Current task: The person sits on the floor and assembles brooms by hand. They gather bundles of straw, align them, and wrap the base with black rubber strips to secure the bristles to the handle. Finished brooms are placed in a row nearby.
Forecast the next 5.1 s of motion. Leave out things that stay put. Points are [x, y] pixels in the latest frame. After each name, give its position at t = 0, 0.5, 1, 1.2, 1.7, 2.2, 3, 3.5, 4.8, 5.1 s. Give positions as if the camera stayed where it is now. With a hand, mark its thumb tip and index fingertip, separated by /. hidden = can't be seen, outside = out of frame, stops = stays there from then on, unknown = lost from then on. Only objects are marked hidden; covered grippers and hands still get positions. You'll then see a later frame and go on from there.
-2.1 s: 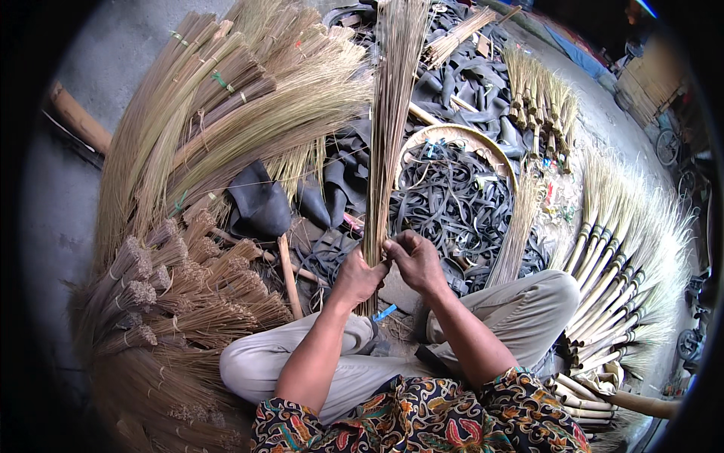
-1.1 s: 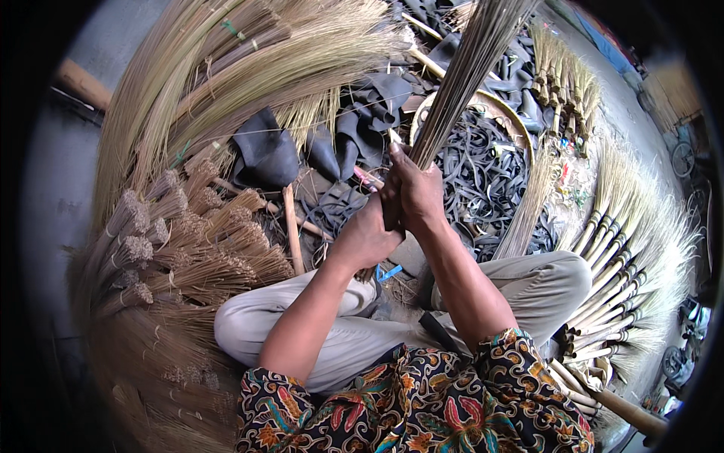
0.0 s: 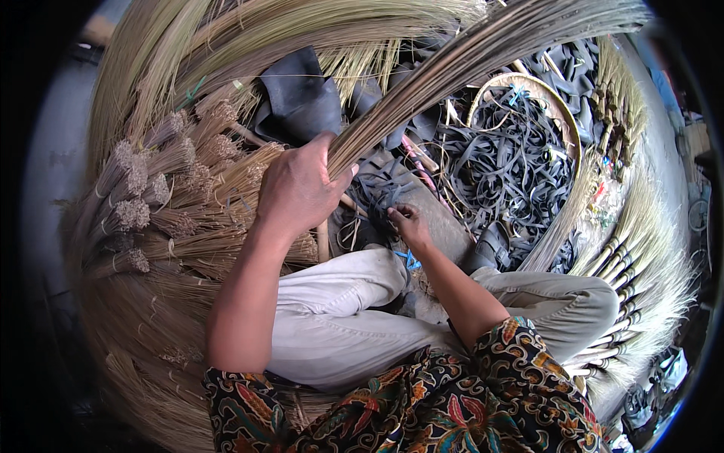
brown straw bundle: [424, 88] [454, 79] [478, 106] [478, 114] [528, 162] [509, 101] [496, 96] [501, 133] [539, 126] [517, 117]
black rubber strip: [388, 211] [398, 207] [372, 159] [375, 155] [402, 226] [401, 194] [397, 197] [422, 217] [432, 210] [425, 208]
left hand: [350, 168]/[336, 153] [352, 168]/[335, 158] [345, 166]/[338, 135] [357, 170]/[352, 138] [422, 272]/[413, 249] [403, 211]/[390, 202] [385, 188]/[374, 156] [430, 240]/[431, 219] [434, 248]/[430, 226] [437, 237]/[432, 217]
right hand: [390, 208]/[391, 213] [398, 218]/[399, 212] [382, 177]/[384, 154] [381, 167]/[389, 144] [421, 213]/[418, 202] [413, 193]/[425, 183] [412, 224]/[412, 223] [442, 219]/[426, 197] [446, 217]/[429, 196] [443, 222]/[421, 199]

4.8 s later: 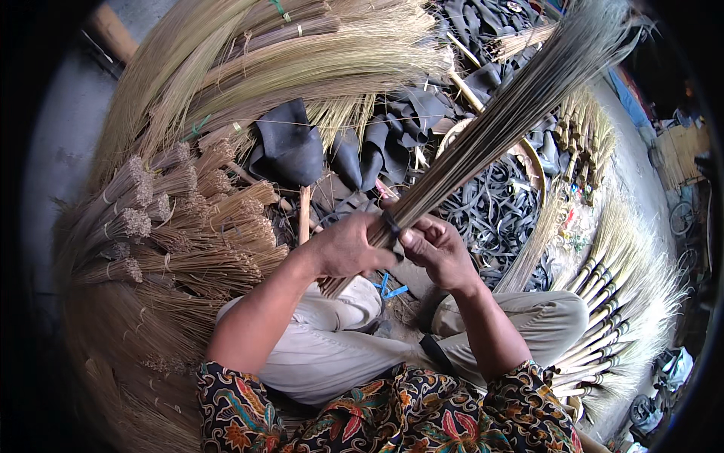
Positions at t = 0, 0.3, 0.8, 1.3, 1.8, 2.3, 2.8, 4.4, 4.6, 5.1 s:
brown straw bundle: [475, 149] [455, 144] [454, 160] [453, 141] [501, 165] [481, 148] [407, 120] [346, 76] [363, 114] [396, 96]
black rubber strip: [391, 223] [384, 220] [393, 220] [380, 211] [394, 231] [386, 211] [379, 186] [422, 249] [419, 243] [418, 238]
left hand: [396, 257]/[393, 243] [398, 248]/[395, 234] [392, 257]/[390, 236] [382, 211]/[358, 204] [411, 249]/[411, 237] [396, 227]/[388, 213] [387, 190]/[383, 194] [406, 155]/[398, 163] [422, 201]/[411, 209] [453, 207]/[440, 198]
right hand: [402, 226]/[389, 214] [398, 228]/[382, 215] [402, 224]/[389, 212] [407, 239]/[409, 256] [414, 224]/[408, 212] [400, 215]/[399, 198] [392, 208]/[405, 210] [396, 272]/[393, 254] [490, 202]/[476, 193] [397, 259]/[414, 236]

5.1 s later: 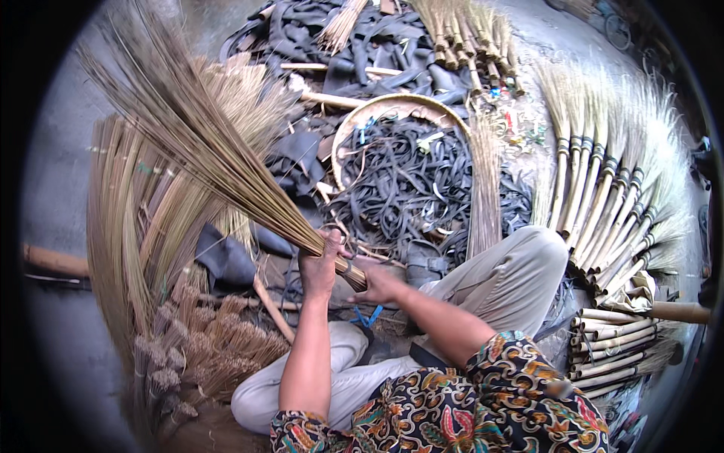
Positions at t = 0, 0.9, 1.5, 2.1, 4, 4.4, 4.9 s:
brown and green straw bundle: hidden [482, 239] [482, 239] [490, 239] [278, 115] [272, 120] [261, 126]
left hand: [338, 234]/[332, 229] [210, 307]/[215, 312] [220, 298]/[221, 303] [227, 295]/[227, 299] [312, 176]/[301, 190] [310, 184]/[298, 197] [301, 197]/[292, 205]
right hand: [351, 292]/[356, 262] [496, 221]/[505, 233] [475, 261]/[482, 264] [483, 256]/[483, 256] [508, 311]/[516, 312] [521, 301]/[526, 299] [501, 310]/[511, 315]

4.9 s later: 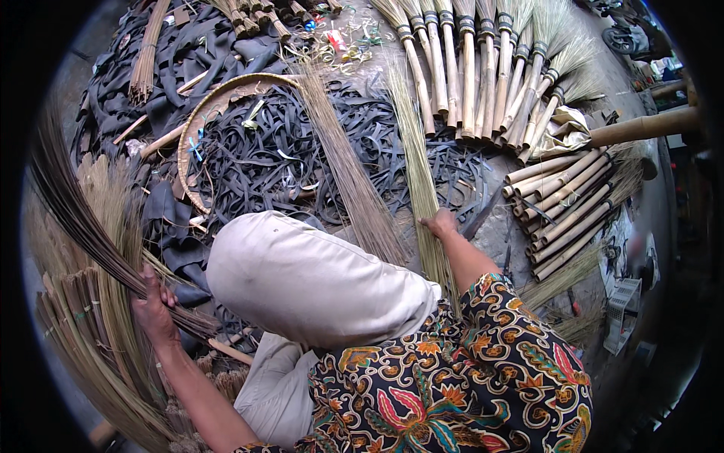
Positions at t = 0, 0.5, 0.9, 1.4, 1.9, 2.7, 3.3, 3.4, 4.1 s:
brown and green straw bundle: [93, 240] [93, 255] [95, 257] [98, 252] [112, 249] [170, 251] [156, 223] [153, 223] [151, 204]
handful of green straw: [430, 210] [435, 191] [454, 133] [142, 225] hidden hidden hidden hidden hidden
left hand: [147, 267]/[151, 274] [147, 277]/[155, 284] [155, 282]/[163, 288] [166, 298]/[187, 278] [216, 304]/[195, 288] [238, 274]/[226, 269] [258, 277]/[257, 279] [250, 278]/[243, 277] [249, 288]/[249, 288]
right hand: [421, 221]/[436, 219] [433, 201]/[436, 201] [445, 152]/[446, 163] [61, 209]/[73, 202] [103, 322]/[104, 300] [186, 312]/[181, 301] [160, 291]/[160, 266] [166, 285]/[171, 275] [179, 282]/[185, 277]

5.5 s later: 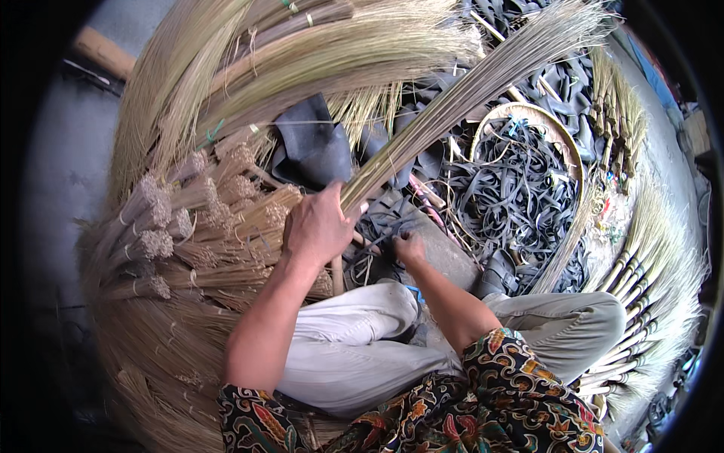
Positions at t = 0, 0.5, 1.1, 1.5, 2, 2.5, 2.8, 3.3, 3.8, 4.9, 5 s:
brown and green straw bundle: [424, 130] [430, 125] [470, 136] [524, 194] [500, 144] [487, 125] [453, 123] [505, 141] [508, 143] [546, 154] [532, 157]
black rubber strip: [402, 232] [371, 213] [382, 205] [411, 257] [400, 228] [381, 218] [387, 228] [421, 226] [415, 219] [433, 242] [427, 235]
left hand: [360, 206]/[345, 196] [350, 200]/[340, 191] [370, 213]/[355, 176] [429, 297]/[421, 272] [398, 239]/[386, 226] [377, 217]/[370, 201] [380, 219]/[366, 192] [429, 270]/[424, 239] [414, 241]/[398, 214] [454, 261]/[441, 243] [446, 251]/[430, 232]
right hand: [394, 237]/[399, 240] [382, 232]/[385, 242] [401, 224]/[387, 248] [425, 246]/[425, 243] [406, 223]/[415, 210] [392, 224]/[391, 218] [402, 264]/[401, 262] [434, 249]/[422, 221] [426, 231]/[414, 214] [476, 248]/[473, 233] [475, 246]/[477, 218]

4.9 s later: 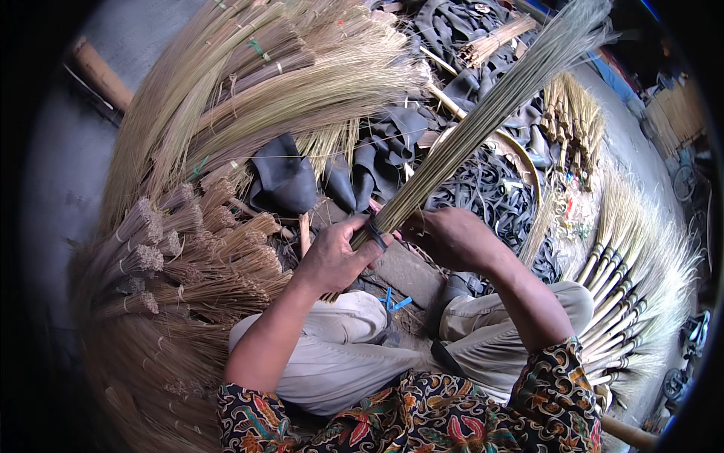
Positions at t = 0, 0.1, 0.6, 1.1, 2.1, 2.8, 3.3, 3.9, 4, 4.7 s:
brown and green straw bundle: [458, 147] [449, 153] [436, 155] [373, 124] [282, 113] [319, 120] [370, 149] [399, 119] [437, 108] hidden
black rubber strip: [377, 234] [370, 227] [366, 225] [349, 197] [351, 232] [397, 253] [413, 247] [425, 242] [439, 217] hidden
left hand: [391, 242]/[384, 235] [387, 238]/[375, 228] [378, 234]/[366, 222] [356, 200]/[355, 196] [351, 176]/[350, 170] [392, 158]/[380, 176] [415, 234]/[408, 238] [439, 206]/[423, 191] [421, 186]/[402, 168] [242, 223]/[240, 231]
right hand: [417, 237]/[412, 226] [410, 231]/[409, 208] [387, 224]/[394, 216] [364, 216]/[370, 208] [337, 261]/[350, 241] [380, 285]/[383, 267] [477, 214]/[466, 210] [407, 268]/[418, 246] [427, 241]/[437, 232] [566, 297]/[561, 305]

